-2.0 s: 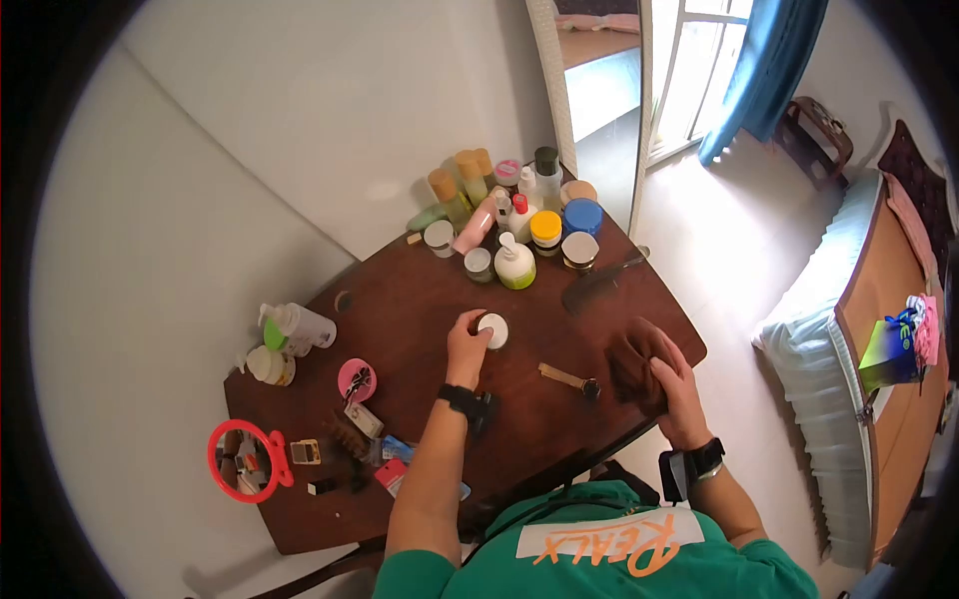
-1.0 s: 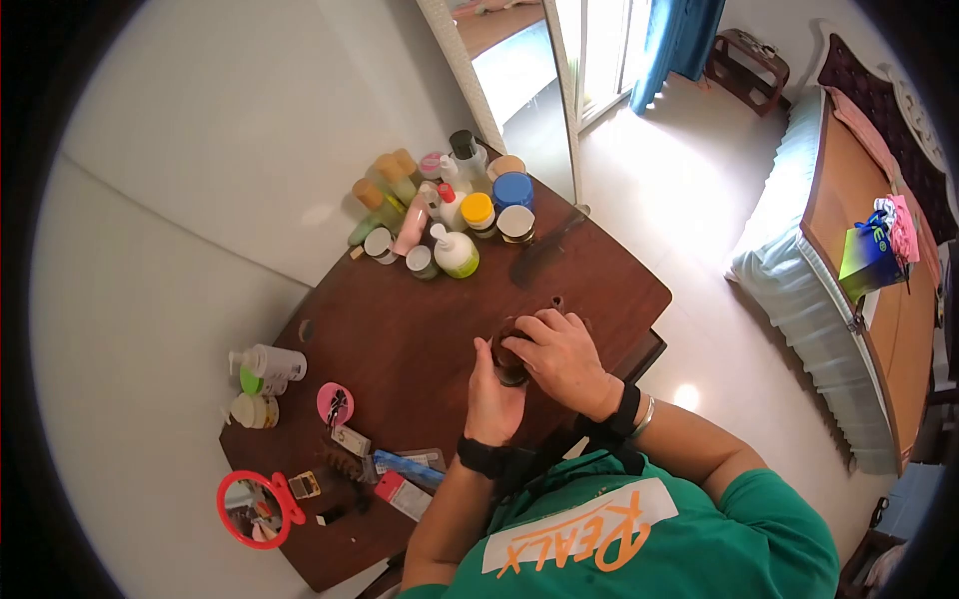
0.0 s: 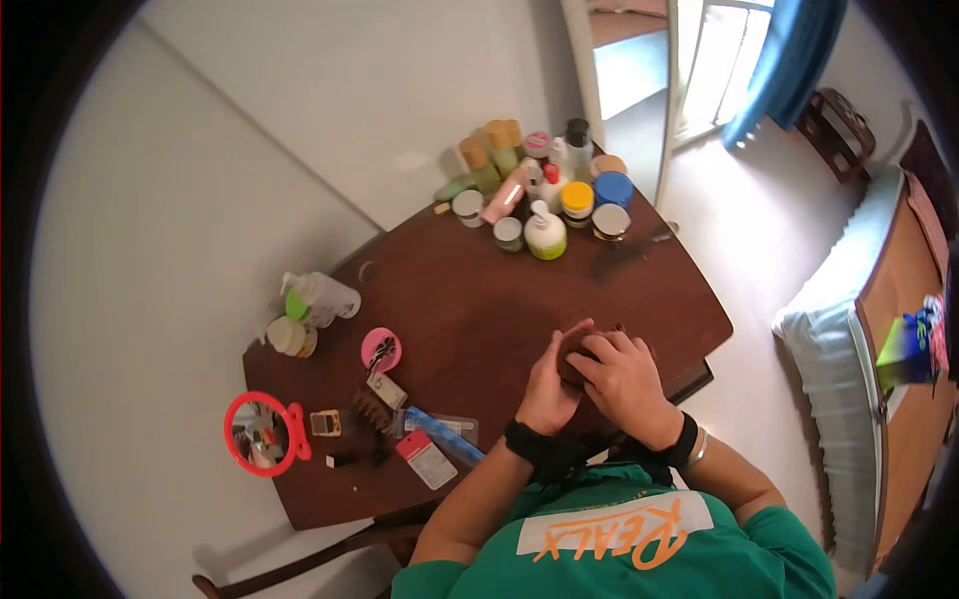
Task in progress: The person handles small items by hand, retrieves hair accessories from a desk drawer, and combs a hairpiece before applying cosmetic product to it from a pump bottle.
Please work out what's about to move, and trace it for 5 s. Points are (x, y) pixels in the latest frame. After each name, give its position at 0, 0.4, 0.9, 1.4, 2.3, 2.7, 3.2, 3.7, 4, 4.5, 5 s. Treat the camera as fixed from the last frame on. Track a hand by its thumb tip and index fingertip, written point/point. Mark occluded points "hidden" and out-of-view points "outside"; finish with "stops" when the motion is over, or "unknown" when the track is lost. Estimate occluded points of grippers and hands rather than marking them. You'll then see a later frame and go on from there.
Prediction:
small jar with white lid: (545, 362) (481, 393) (466, 402) (462, 403) stops
brown cloth: (577, 353) (609, 358) (602, 369) (632, 356) (686, 324) (619, 305) (616, 372) (586, 354) (555, 338) (579, 368) (564, 369)
white and lime-green pump bottle: (545, 234) (545, 234) (545, 234) (545, 234) (554, 248) (567, 327) (596, 339) (535, 333) (526, 344) (357, 330) (326, 357)
left hand: (551, 332)/(585, 323) (463, 367)/(483, 369) (459, 385)/(459, 384) (505, 317)/(485, 281) (547, 249)/(540, 233) (579, 327)/(576, 298) (578, 350)/(579, 319) (538, 341)/(528, 321) (526, 347)/(515, 325) (342, 336)/(331, 327) (317, 348)/(305, 346)
right hand: (595, 379)/(580, 359) (619, 362)/(610, 338) (613, 370)/(603, 347) (641, 361)/(638, 335) (685, 316)/(684, 293) (616, 320)/(617, 287) (613, 321)/(583, 328) (585, 360)/(580, 329) (564, 373)/(541, 336) (588, 377)/(571, 351) (574, 362)/(568, 334)

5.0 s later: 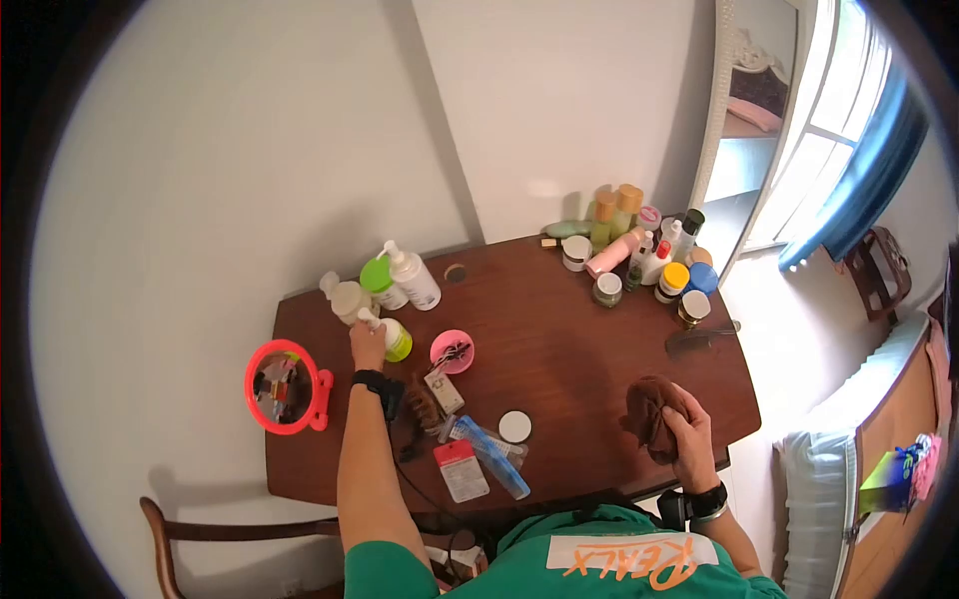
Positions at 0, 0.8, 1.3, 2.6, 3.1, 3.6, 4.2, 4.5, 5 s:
brown cloth: (653, 416) (650, 412) (662, 422) (659, 330) (699, 353) (696, 365) (695, 365) (674, 374) (667, 410)
tall white pump bottle: (414, 279) (414, 279) (409, 272) (611, 328) (625, 366) (659, 418) (627, 364) (626, 367) (644, 359)
left hand: (384, 325)/(370, 319) (372, 329)/(345, 314) (433, 283)/(387, 291) (632, 360)/(607, 309) (645, 395)/(626, 334) (657, 453)/(670, 394) (640, 390)/(650, 344) (638, 393)/(648, 355) (648, 385)/(640, 330)
right hand: (667, 411)/(664, 388) (670, 404)/(661, 380) (682, 414)/(675, 391) (651, 369)/(656, 333) (695, 371)/(696, 343) (695, 385)/(690, 371) (700, 382)/(709, 354) (676, 397)/(682, 370) (676, 410)/(679, 389)

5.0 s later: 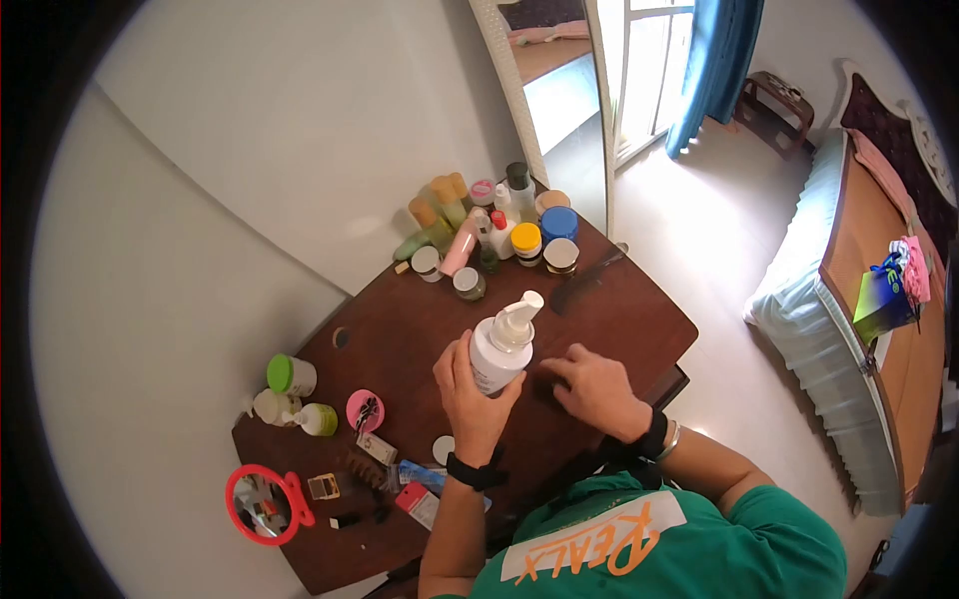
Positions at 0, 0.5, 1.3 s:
brown cloth: (551, 386) (577, 337) (540, 378)
tall white pump bottle: (501, 350) (533, 373) (508, 363)
left hand: (513, 375)/(464, 334) (551, 406)/(514, 352) (517, 388)/(480, 350)
right hand: (562, 382)/(554, 361) (574, 344)/(559, 322) (556, 397)/(542, 373)

